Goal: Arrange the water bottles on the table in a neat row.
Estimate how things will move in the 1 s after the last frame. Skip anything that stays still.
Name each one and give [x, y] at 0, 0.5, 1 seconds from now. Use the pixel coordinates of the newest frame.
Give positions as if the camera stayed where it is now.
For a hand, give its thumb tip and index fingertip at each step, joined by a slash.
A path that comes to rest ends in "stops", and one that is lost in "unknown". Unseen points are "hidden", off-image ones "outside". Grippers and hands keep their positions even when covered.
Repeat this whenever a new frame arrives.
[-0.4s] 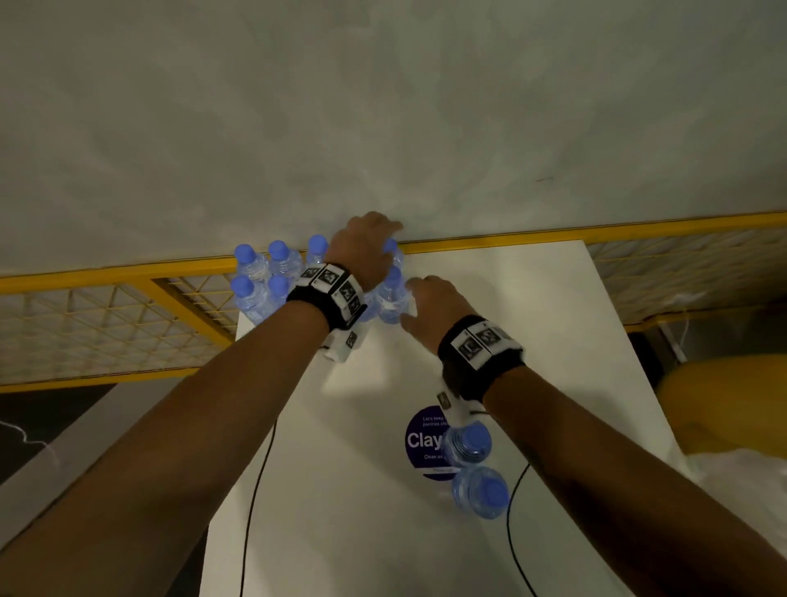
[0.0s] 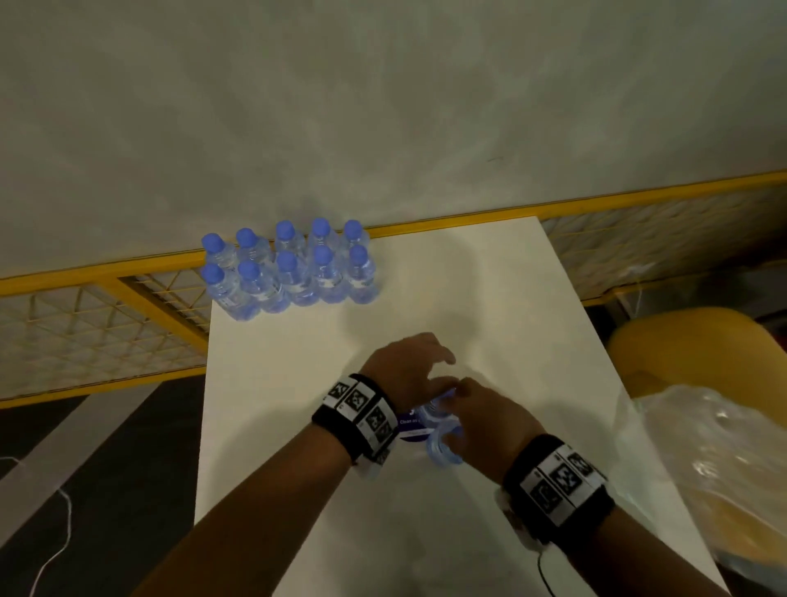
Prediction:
small clear water bottle with blue cap: [434, 410] [438, 393] [398, 245]
left hand: [455, 381]/[453, 364] [438, 384]/[433, 373] [400, 230]/[398, 222]
right hand: [448, 424]/[439, 400] [458, 446]/[453, 436] [449, 446]/[442, 431]

